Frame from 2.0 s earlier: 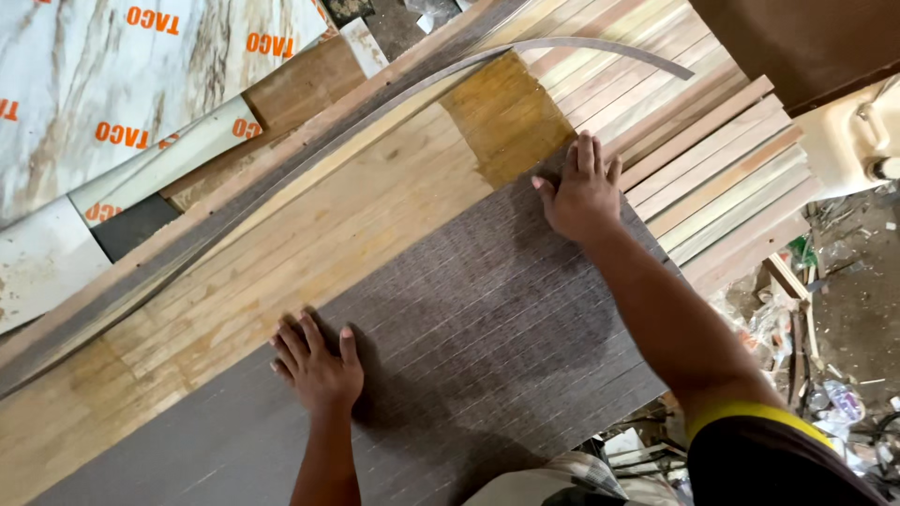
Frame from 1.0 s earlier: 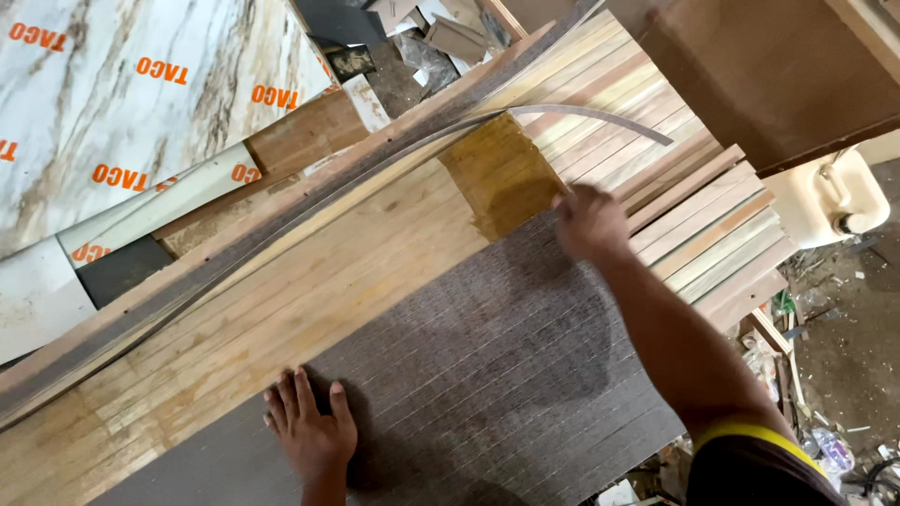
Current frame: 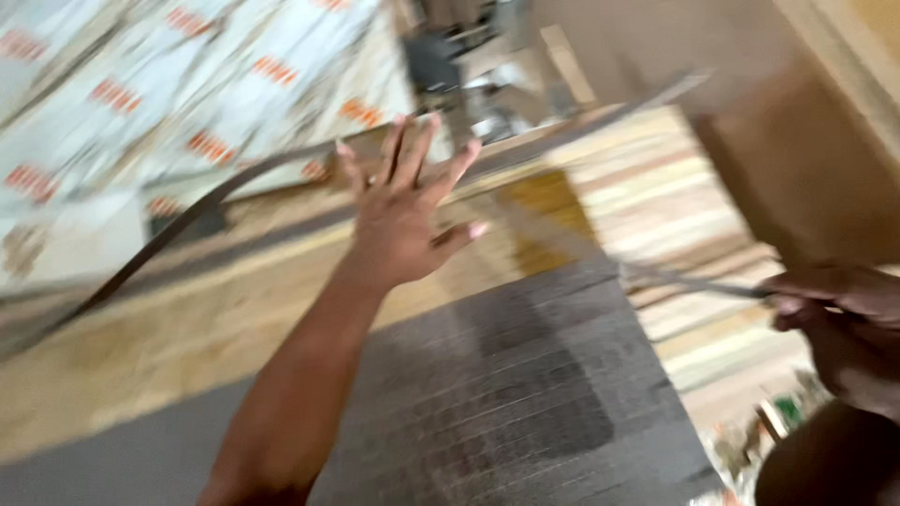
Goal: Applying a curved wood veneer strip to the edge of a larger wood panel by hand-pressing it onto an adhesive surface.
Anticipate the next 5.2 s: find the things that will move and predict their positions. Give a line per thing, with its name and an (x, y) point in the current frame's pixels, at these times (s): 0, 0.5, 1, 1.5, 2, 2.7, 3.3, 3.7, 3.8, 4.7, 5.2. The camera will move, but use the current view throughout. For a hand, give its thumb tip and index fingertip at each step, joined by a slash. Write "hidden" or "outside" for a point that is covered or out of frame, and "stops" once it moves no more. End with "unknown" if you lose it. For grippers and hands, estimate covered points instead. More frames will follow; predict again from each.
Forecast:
long grey-brown veneer strip: (260, 169) (329, 294) (321, 304) (318, 303) (322, 309) (322, 310) (200, 320) (92, 410) (87, 412) (49, 411) (48, 409)
left hand: (484, 225)/(474, 147) (449, 300)/(422, 310) (441, 305)/(430, 315) (443, 292)/(435, 306) (444, 293)/(437, 306) (448, 295)/(433, 311) (271, 331)/(231, 351) (179, 379)/(158, 394) (175, 381)/(162, 384) (174, 381)/(142, 379) (190, 395)/(179, 377)
right hand: (783, 314)/(775, 283) (639, 250)/(639, 252) (603, 240)/(605, 236) (597, 243)/(600, 238) (601, 243)/(602, 237) (522, 292)/(534, 266) (493, 282)/(535, 265) (492, 283)/(539, 263) (495, 278)/(545, 259) (478, 289)/(534, 270) (485, 284)/(539, 266)

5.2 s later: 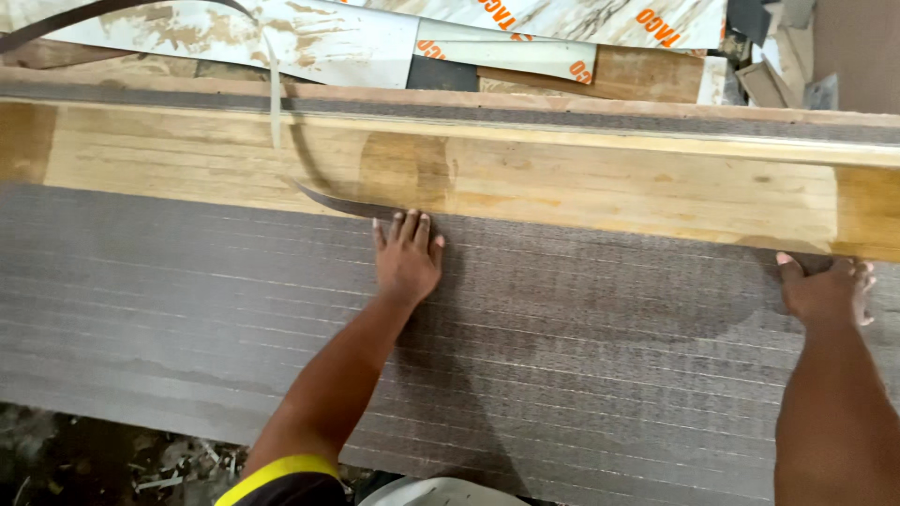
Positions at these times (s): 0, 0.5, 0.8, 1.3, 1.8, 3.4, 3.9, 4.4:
long grey-brown veneer strip: (312, 195) (309, 187) (302, 186) (243, 129) (210, 176) (101, 191) (168, 202) (102, 191)
left hand: (440, 236)/(424, 216) (450, 244)/(429, 215) (439, 247)/(429, 221) (303, 197)/(297, 187) (296, 205)/(281, 208) outside outside outside
right hand: (781, 255)/(850, 261) (772, 266)/(784, 257) (491, 247)/(495, 222) (405, 243)/(429, 218) (394, 249)/(422, 224) unknown

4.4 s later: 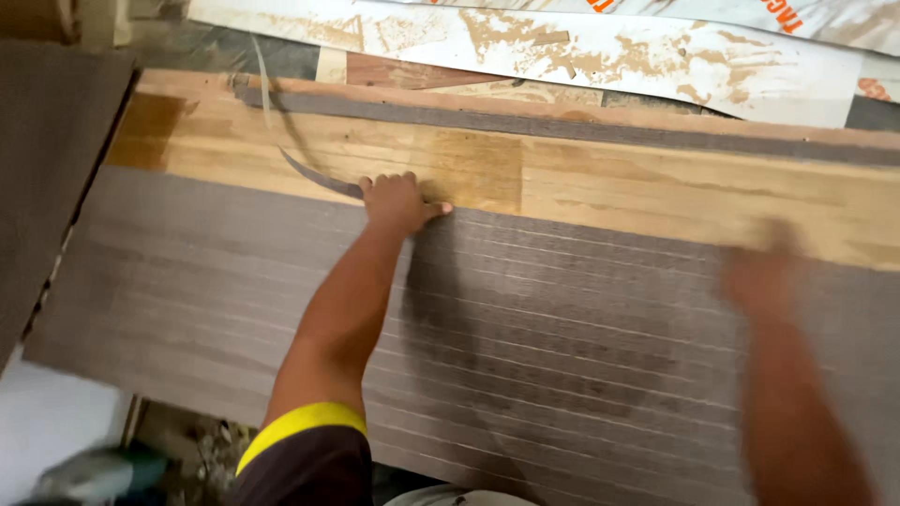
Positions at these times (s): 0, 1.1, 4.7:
long grey-brown veneer strip: (605, 236) (419, 212) hidden
left hand: (445, 208)/(414, 190) (254, 168)/(256, 165) unknown
right hand: (739, 273)/(745, 265) (442, 233)/(479, 217) unknown

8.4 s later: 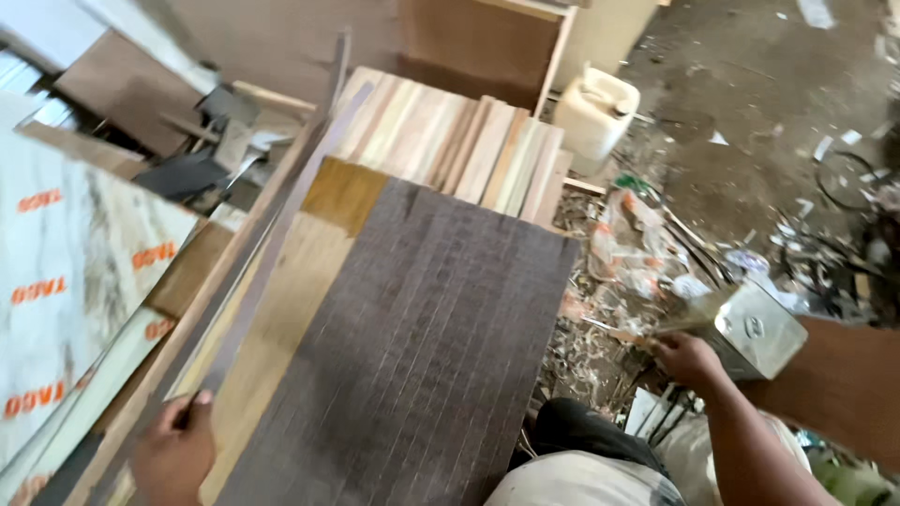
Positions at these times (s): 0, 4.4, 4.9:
long grey-brown veneer strip: (246, 316) (231, 452) (231, 460)
right hand: (646, 339)/(653, 341) (352, 254)/(349, 243) (355, 243)/(355, 232)

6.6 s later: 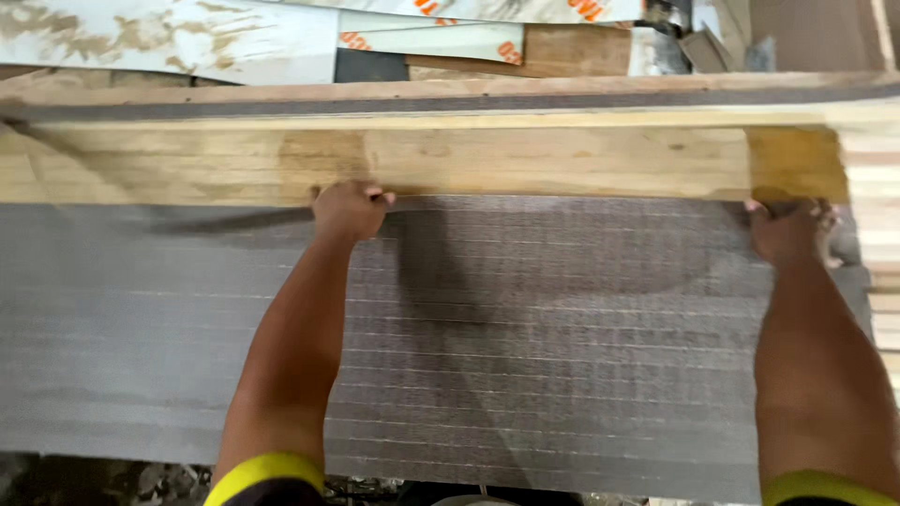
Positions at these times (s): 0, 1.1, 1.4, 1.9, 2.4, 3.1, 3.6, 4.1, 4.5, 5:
long grey-brown veneer strip: (288, 218) (202, 185) (197, 189) (135, 180) (105, 203) (58, 202) (49, 205) (54, 205) (63, 200) outside
left hand: (390, 193)/(387, 205) (390, 215)/(366, 195) (362, 220)/(330, 191) (302, 227)/(297, 202) (123, 202)/(122, 193) outside outside outside outside outside
right hand: (751, 201)/(816, 202) (764, 194)/(784, 216) (763, 197)/(767, 220) (324, 225)/(332, 199) (265, 244)/(287, 210) (242, 225)/(293, 200) (225, 227)/(287, 206) (224, 227)/(291, 207) (263, 227)/(317, 212) outside

